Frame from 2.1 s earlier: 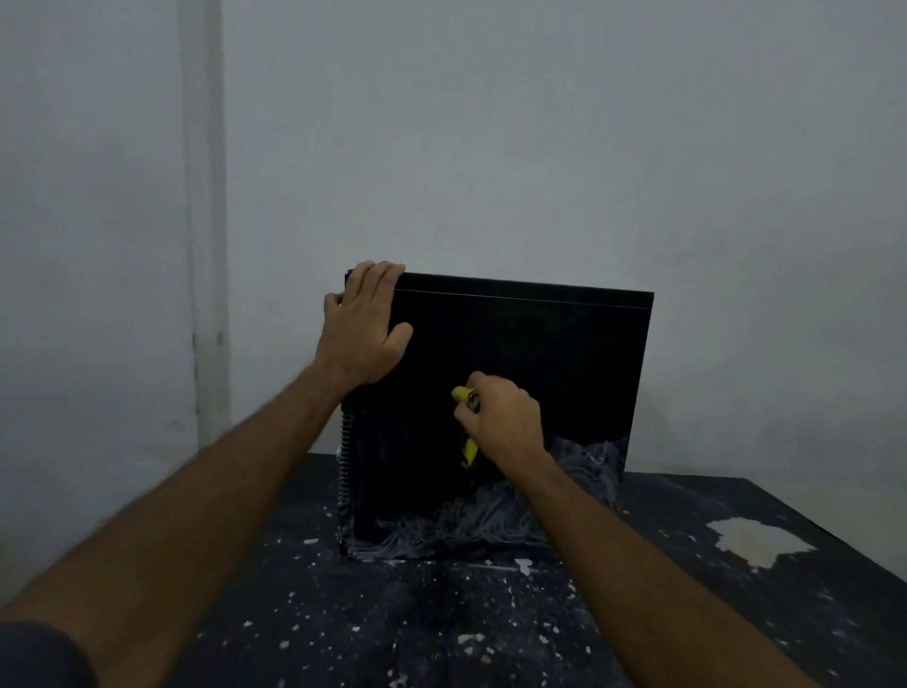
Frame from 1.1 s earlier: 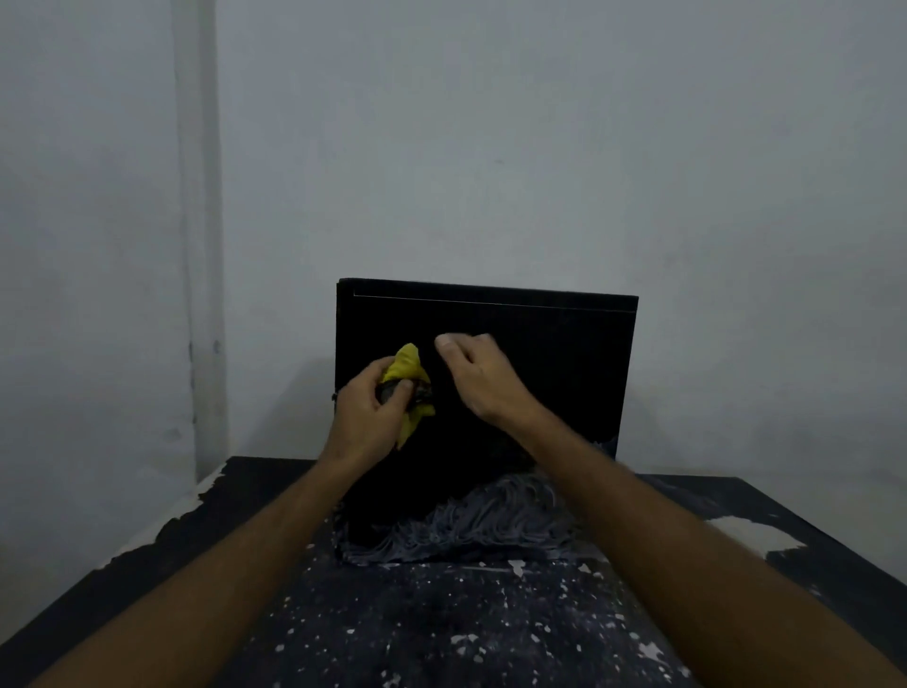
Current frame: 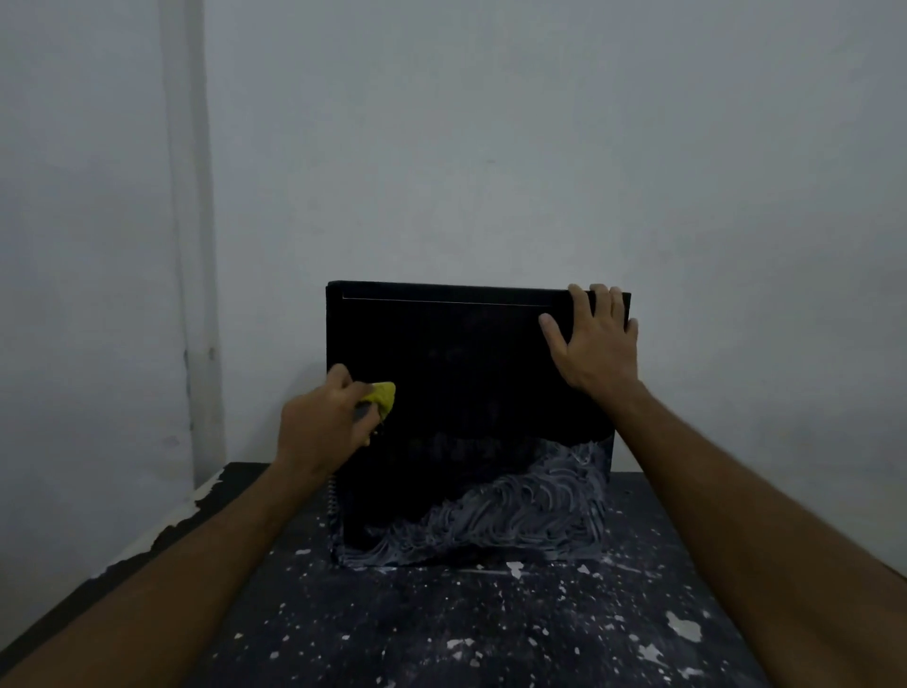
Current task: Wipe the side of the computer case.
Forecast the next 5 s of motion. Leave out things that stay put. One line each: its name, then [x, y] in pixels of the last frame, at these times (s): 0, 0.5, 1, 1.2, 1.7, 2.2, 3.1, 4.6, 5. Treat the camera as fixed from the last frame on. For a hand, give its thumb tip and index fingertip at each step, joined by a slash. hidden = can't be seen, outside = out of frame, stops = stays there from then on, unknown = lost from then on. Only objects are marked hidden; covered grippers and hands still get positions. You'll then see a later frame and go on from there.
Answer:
yellow and grey cleaning cloth: [376, 403] [357, 419] [351, 453] [347, 449] [357, 447] [391, 441] [443, 477] [516, 437] [613, 448]
left hand: [374, 413]/[360, 407] [353, 421]/[350, 411] [340, 456]/[346, 440] [335, 458]/[344, 437] [354, 455]/[355, 442] [386, 449]/[385, 441] [436, 480]/[440, 467] [493, 463]/[499, 410] [419, 356]/[412, 322]
right hand: [548, 316]/[577, 290] [542, 320]/[576, 288] [540, 322]/[576, 288] [539, 322]/[576, 287] [538, 324]/[577, 288] [536, 326]/[577, 287] [535, 329]/[576, 288] [501, 431]/[502, 416] [596, 449]/[617, 432]

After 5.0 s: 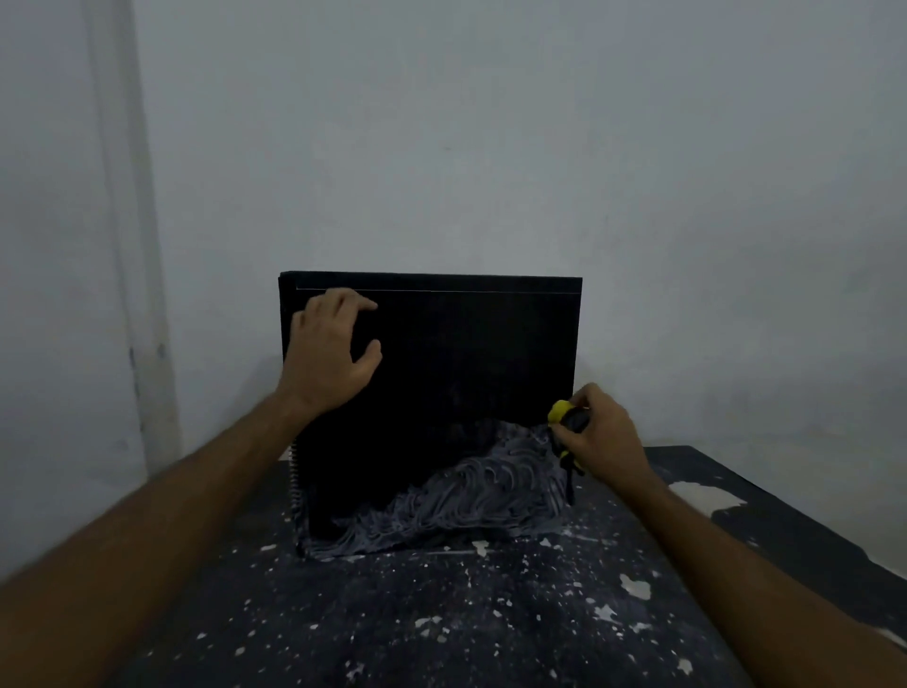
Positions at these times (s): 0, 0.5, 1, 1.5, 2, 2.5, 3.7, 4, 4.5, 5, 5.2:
yellow and grey cleaning cloth: [570, 426] [563, 431] [557, 420] [533, 421] [514, 427] [486, 400] [417, 433] [468, 445] [506, 425] [547, 416] [567, 416]
left hand: [379, 344]/[371, 310] [358, 327]/[338, 272] [366, 333]/[340, 277] stops
right hand: [554, 428]/[573, 411] [555, 444]/[561, 430] [554, 433]/[560, 423] [544, 429]/[535, 421] [532, 439]/[519, 430] [522, 425]/[501, 417] [442, 440]/[417, 435] [486, 457]/[471, 448] [533, 457]/[511, 438] [574, 446]/[550, 428] [592, 447]/[569, 428]

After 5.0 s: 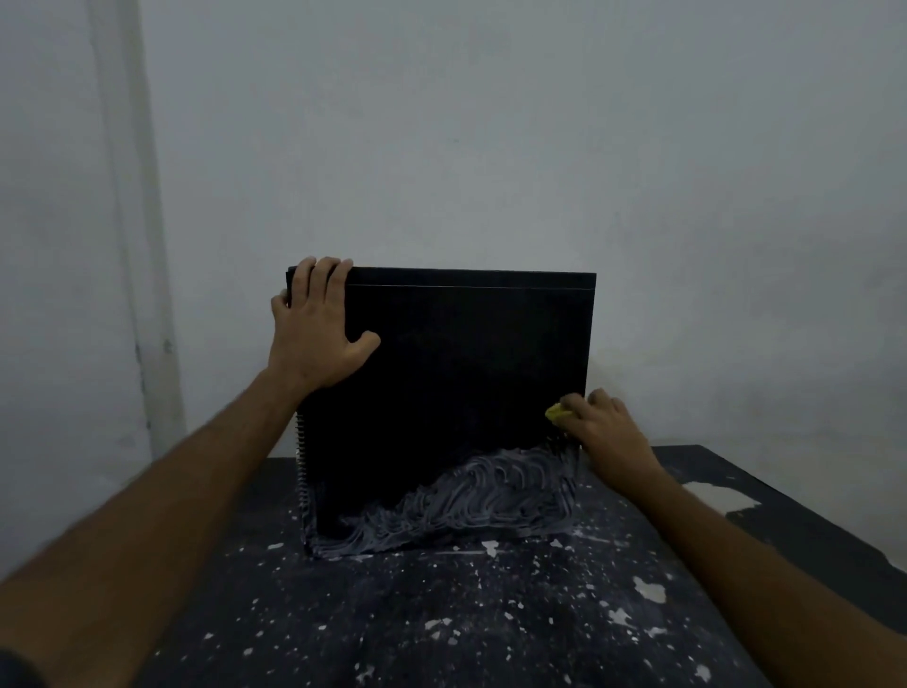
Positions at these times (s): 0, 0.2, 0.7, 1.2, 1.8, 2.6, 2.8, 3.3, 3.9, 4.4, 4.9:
yellow and grey cleaning cloth: [558, 414] [579, 415] [578, 434] [565, 435] [573, 475] [572, 488] [579, 483] [578, 515] [570, 531] [560, 530] [543, 525]
left hand: [374, 333]/[346, 270] [372, 331]/[346, 270] [373, 332]/[346, 270] [374, 332]/[347, 270] [373, 334]/[346, 270] [339, 495]/[313, 454] [322, 499]/[297, 465] [313, 506]/[295, 470] [312, 506]/[302, 484] stops
right hand: [587, 445]/[561, 427] [604, 446]/[581, 427] [604, 468]/[580, 445] [591, 463]/[572, 442] [597, 483]/[584, 481] [558, 506]/[563, 477] [572, 492]/[578, 464] [580, 536]/[573, 509] [569, 544]/[567, 524] [558, 541]/[556, 531] [546, 548]/[542, 519]

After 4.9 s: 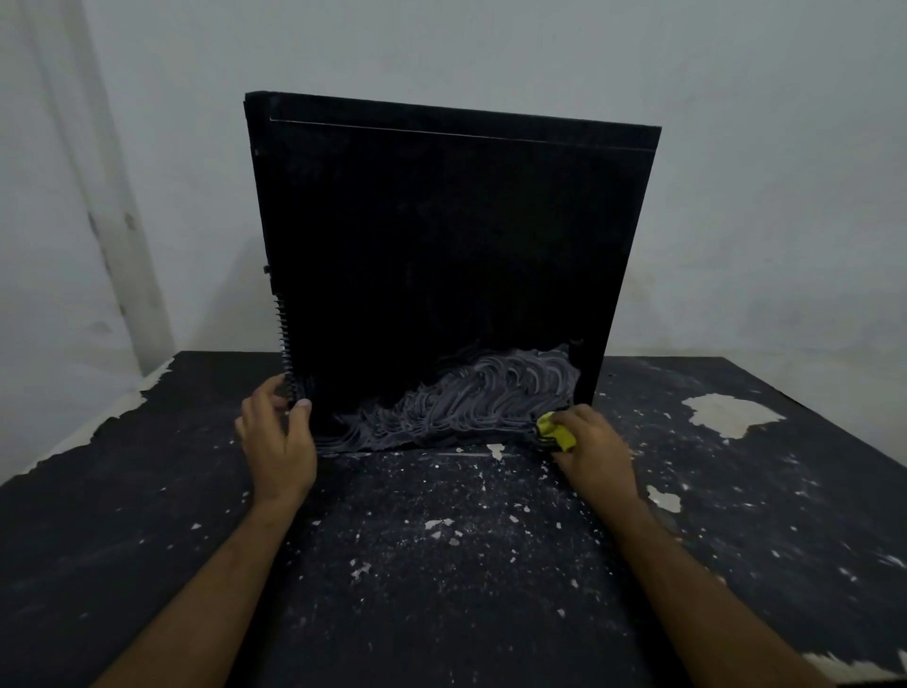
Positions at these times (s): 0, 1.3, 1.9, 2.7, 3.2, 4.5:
yellow and grey cleaning cloth: [554, 431] [558, 437] [563, 420] [583, 360] [569, 360] [528, 435]
right hand: [555, 454]/[553, 425] [548, 442]/[561, 431] [555, 425]/[572, 425] [570, 366]/[579, 361] [558, 375]/[566, 358] [535, 447]/[527, 423]

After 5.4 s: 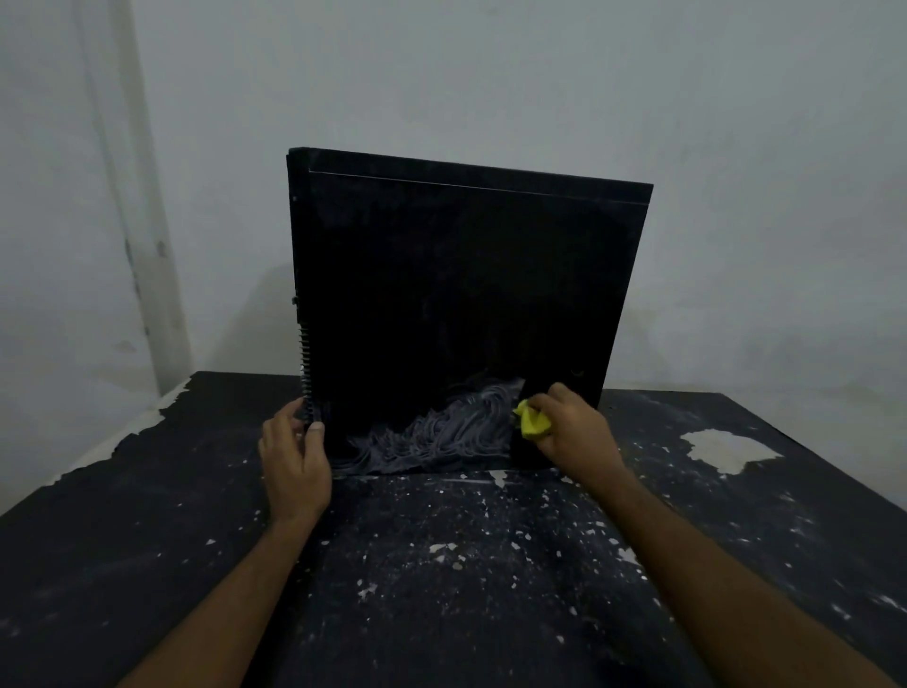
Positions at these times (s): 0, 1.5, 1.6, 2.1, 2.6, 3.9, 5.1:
yellow and grey cleaning cloth: [531, 418] [483, 378] [472, 405] [441, 416] [494, 424] [501, 467] [497, 458]
right hand: [529, 430]/[533, 406] [473, 393]/[481, 375] [464, 408]/[468, 395] [440, 423]/[441, 403] [492, 433]/[492, 407] [500, 475]/[507, 469] [490, 465]/[498, 454]

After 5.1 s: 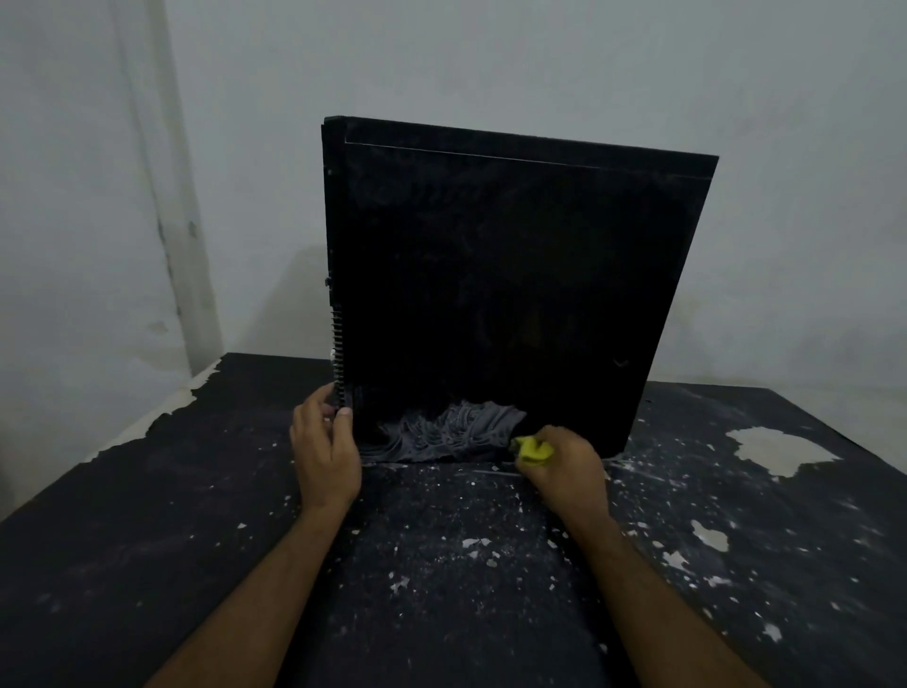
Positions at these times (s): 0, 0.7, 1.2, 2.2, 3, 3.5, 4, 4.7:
yellow and grey cleaning cloth: [531, 451] [513, 450] [527, 423] [480, 454] [476, 452] [465, 451] [457, 450] [442, 477]
left hand: [341, 409]/[336, 385] [341, 408]/[336, 384] [343, 407]/[337, 384] [341, 407]/[337, 385] [333, 407]/[333, 389] [457, 451]/[448, 422] [442, 429]/[442, 422] [437, 458]/[444, 455]
right hand: [524, 458]/[533, 447] [511, 460]/[515, 448] [522, 437]/[533, 410] [490, 461]/[483, 442] [461, 459]/[475, 447] [479, 413]/[453, 432] [472, 426]/[460, 422] [462, 404]/[458, 394]

